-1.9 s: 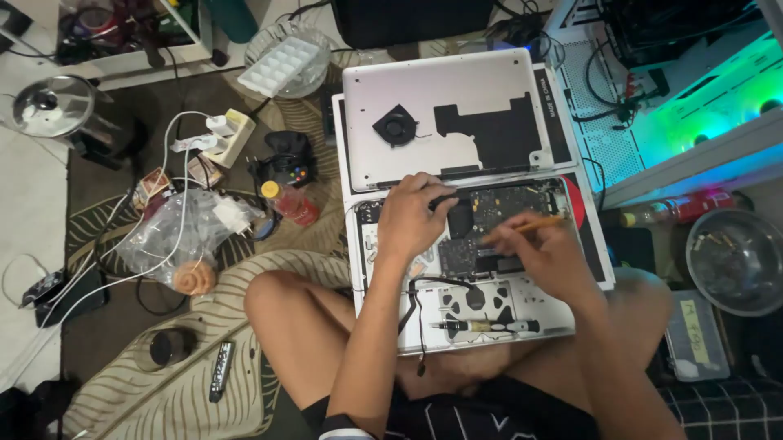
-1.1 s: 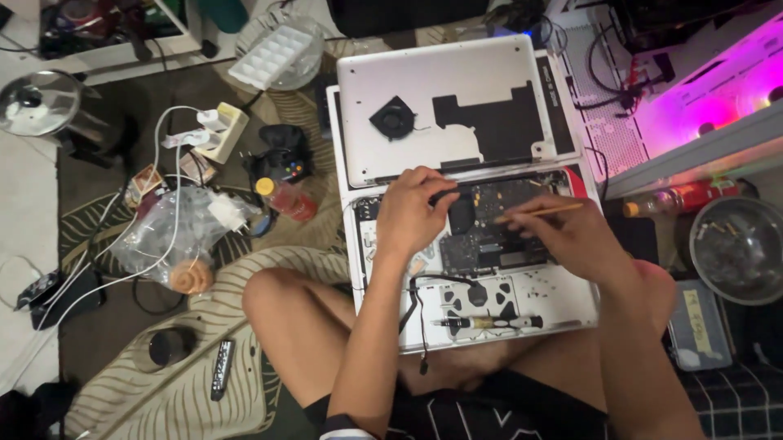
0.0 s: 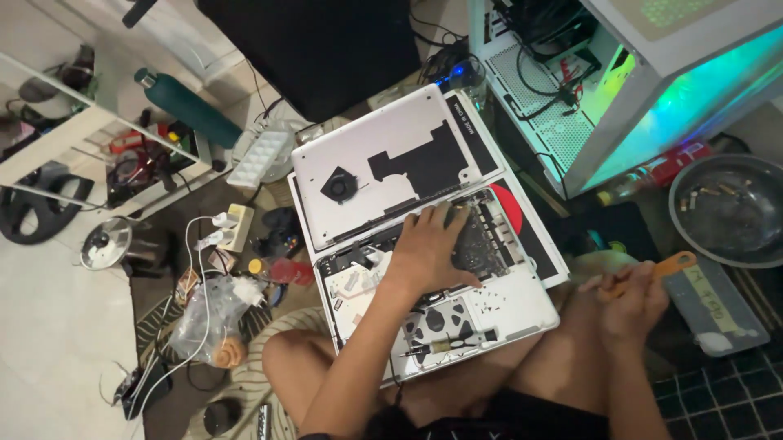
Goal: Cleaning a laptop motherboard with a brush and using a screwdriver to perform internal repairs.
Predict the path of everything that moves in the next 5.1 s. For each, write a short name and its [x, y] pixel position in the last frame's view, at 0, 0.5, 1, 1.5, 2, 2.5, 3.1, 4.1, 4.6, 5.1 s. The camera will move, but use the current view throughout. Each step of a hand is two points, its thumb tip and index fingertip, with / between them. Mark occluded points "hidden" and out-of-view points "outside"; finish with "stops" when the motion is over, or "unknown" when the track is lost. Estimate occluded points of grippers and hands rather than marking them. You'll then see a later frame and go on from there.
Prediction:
orange cleaning brush: [645, 276] [641, 268] [493, 298] [525, 323] [570, 319] [560, 332] [465, 375] [442, 381] [437, 409] [454, 419]
black laptop motherboard: [471, 244] [457, 236] [383, 280] [402, 322] [426, 323] [434, 345] [405, 354] [398, 365] [400, 360] [402, 360]
left hand: [474, 287]/[464, 208] [461, 273]/[457, 189] [341, 329]/[335, 235] [385, 365]/[371, 312] outside/[362, 320] [349, 362]/[373, 332] [357, 372]/[381, 350] [347, 386]/[373, 349] [349, 383]/[374, 344] [353, 386]/[378, 349]
right hand: [650, 265]/[622, 275] [642, 260]/[619, 273] [492, 300]/[472, 283] [497, 334]/[489, 313] [543, 324]/[530, 343] [528, 345]/[526, 330] [443, 381]/[442, 362] [438, 387]/[433, 361] [423, 410]/[409, 397] [441, 414]/[423, 403]

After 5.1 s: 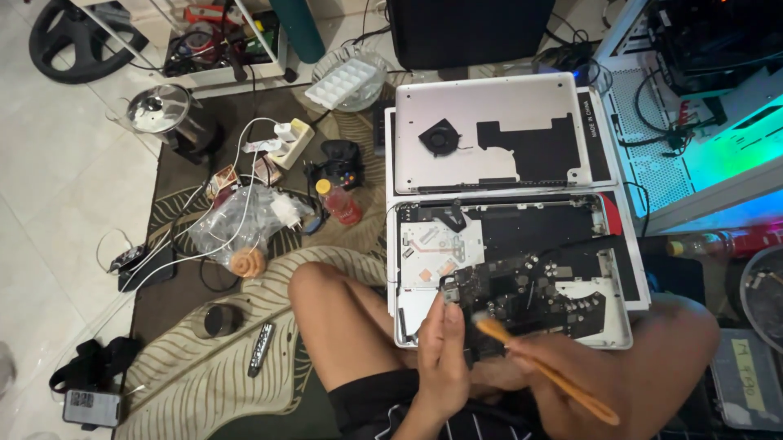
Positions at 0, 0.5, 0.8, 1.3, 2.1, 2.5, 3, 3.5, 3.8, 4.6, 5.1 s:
orange cleaning brush: [546, 369] [539, 387] [532, 377] [526, 386] [538, 394] [542, 390] [597, 363] [625, 364] [639, 365] [652, 372] [661, 356]
black laptop motherboard: [514, 299] [517, 300] [514, 299] [519, 297] [508, 293] [506, 292] [507, 294] [502, 293] [495, 293] [495, 288] [499, 292]
left hand: [453, 310]/[477, 286] [452, 311]/[478, 290] [448, 307]/[476, 288] [446, 302]/[471, 302] [433, 298]/[463, 276] [432, 297]/[460, 273] [437, 302]/[459, 270] [433, 301]/[449, 269] [426, 300]/[454, 287] [420, 298]/[448, 285] [431, 301]/[450, 273]
right hand: [528, 362]/[517, 346] [514, 380]/[504, 363] [508, 378]/[503, 357] [498, 389]/[494, 370] [507, 398]/[507, 381] [504, 407]/[500, 362] [567, 356]/[564, 335] [598, 353]/[596, 333] [611, 355]/[605, 337] [625, 361]/[617, 344] [634, 352]/[632, 326]

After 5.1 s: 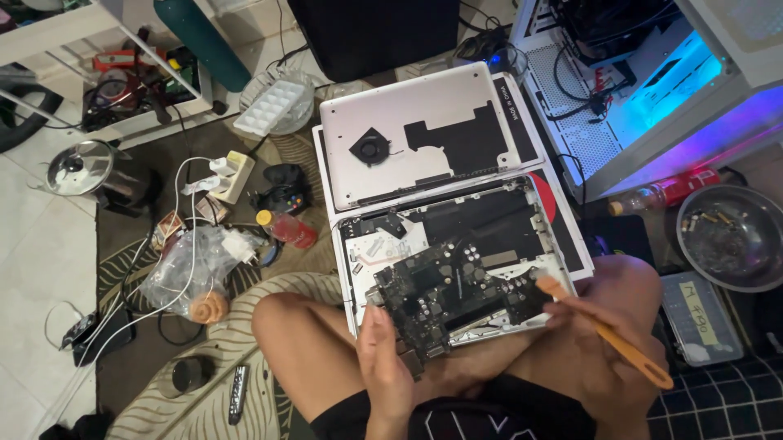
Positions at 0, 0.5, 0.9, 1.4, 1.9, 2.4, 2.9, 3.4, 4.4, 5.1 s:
orange cleaning brush: [602, 329] [552, 355] [538, 352] [517, 353] [468, 338] [519, 330] [502, 369] [502, 373] [503, 394] [488, 338]
black laptop motherboard: [445, 295] [460, 294] [455, 298] [458, 294] [464, 300] [458, 303] [463, 298] [473, 294] [473, 290] [455, 304]
left hand: [379, 316]/[397, 284] [393, 318]/[411, 289] [387, 318]/[417, 299] [386, 316]/[415, 311] [392, 317]/[420, 296] [393, 319]/[418, 289] [394, 315]/[422, 293] [403, 312]/[428, 313] [399, 320]/[400, 298] [388, 320]/[417, 299]
right hand: [578, 329]/[573, 304] [532, 356]/[518, 344] [517, 353]/[501, 335] [491, 352]/[480, 334] [449, 349]/[434, 312] [499, 334]/[485, 303] [486, 368]/[468, 341] [476, 375]/[463, 350] [492, 413]/[476, 377] [464, 343]/[451, 305]

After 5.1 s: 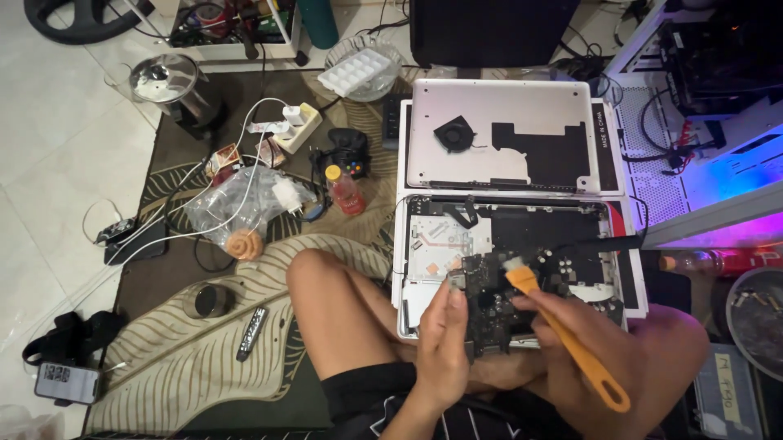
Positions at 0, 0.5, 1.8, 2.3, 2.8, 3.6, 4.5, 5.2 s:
orange cleaning brush: [568, 336] [587, 338] [631, 330] [706, 332] [736, 323] [611, 386] [504, 387] [489, 384]
black laptop motherboard: [529, 298] [529, 297] [534, 293] [542, 297] [549, 302] [507, 270] [469, 294] [465, 294]
left hand: [458, 296]/[485, 284] [462, 299]/[480, 286] [466, 292]/[491, 275] [466, 294]/[488, 271] [472, 299]/[497, 278] [445, 255]/[473, 218] [388, 250]/[465, 214] [407, 246]/[471, 219]
right hand: [538, 336]/[535, 296] [556, 322]/[550, 298] [595, 326]/[590, 294] [683, 316]/[678, 290] [711, 302]/[721, 276] [569, 327]/[576, 295] [489, 408]/[482, 384] [481, 393]/[473, 381]

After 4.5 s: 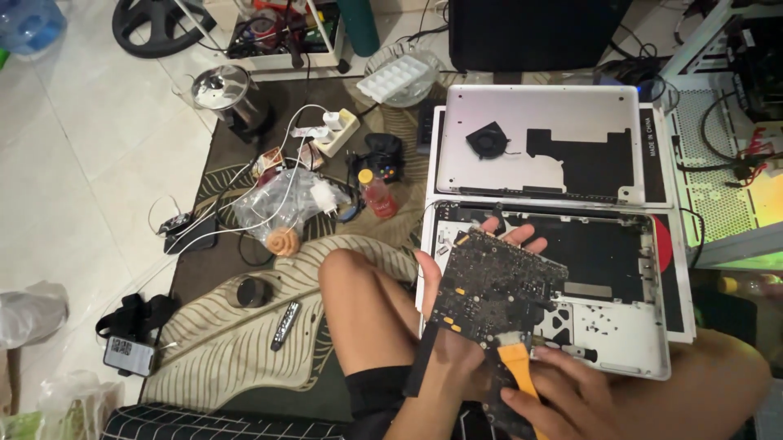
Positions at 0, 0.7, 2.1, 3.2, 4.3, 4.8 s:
orange cleaning brush: [529, 397] [514, 393] [568, 316] [661, 356] [598, 370] [652, 380]
black laptop motherboard: [495, 299] [492, 299] [520, 348] [507, 303] [525, 321] [525, 322]
left hand: [415, 251]/[494, 218] [435, 249]/[500, 224] [471, 261]/[532, 252] [435, 264]/[550, 246] [471, 299]/[570, 276] [467, 288]/[574, 274]
right hand: [511, 416]/[505, 392] [506, 401]/[497, 388] [521, 388]/[540, 291] [610, 392]/[652, 318] [553, 359]/[555, 348] [633, 373]/[605, 348]

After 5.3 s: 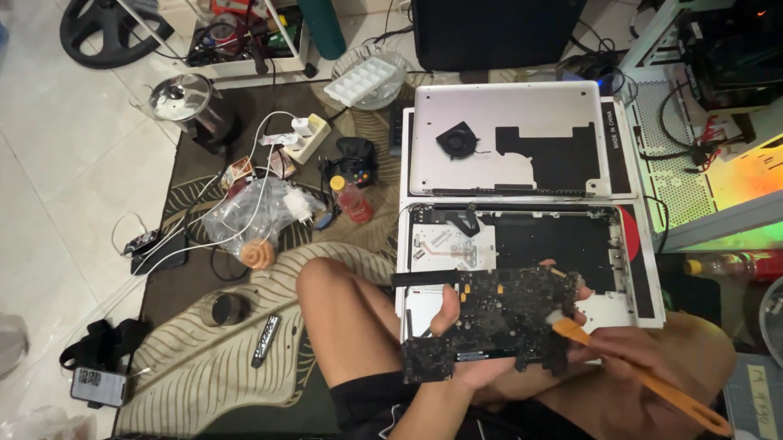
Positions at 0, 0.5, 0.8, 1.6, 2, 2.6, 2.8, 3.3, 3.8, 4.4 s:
orange cleaning brush: [639, 375] [649, 368] [649, 362] [644, 429] [566, 414] [516, 425] [533, 417] [581, 410] [656, 409] [656, 411]
black laptop motherboard: [502, 320] [498, 320] [498, 321] [498, 308] [531, 312] [548, 317] [538, 320] [541, 316] [531, 310] [512, 308]
left hand: [442, 285]/[549, 265] [439, 282]/[546, 263] [440, 291]/[539, 268] [435, 274]/[534, 244] [445, 277]/[535, 253] [441, 286]/[530, 257] [441, 280]/[533, 252] [465, 271]/[564, 250] [470, 280]/[567, 251] [455, 275]/[549, 242]
right hand: [609, 352]/[592, 345] [618, 353]/[605, 336] [621, 354]/[619, 332] [618, 408]/[607, 395] [538, 414]/[534, 387] [480, 413]/[483, 400] [508, 414]/[502, 389] [544, 403]/[547, 377] [621, 394]/[610, 378] [627, 390]/[613, 394]

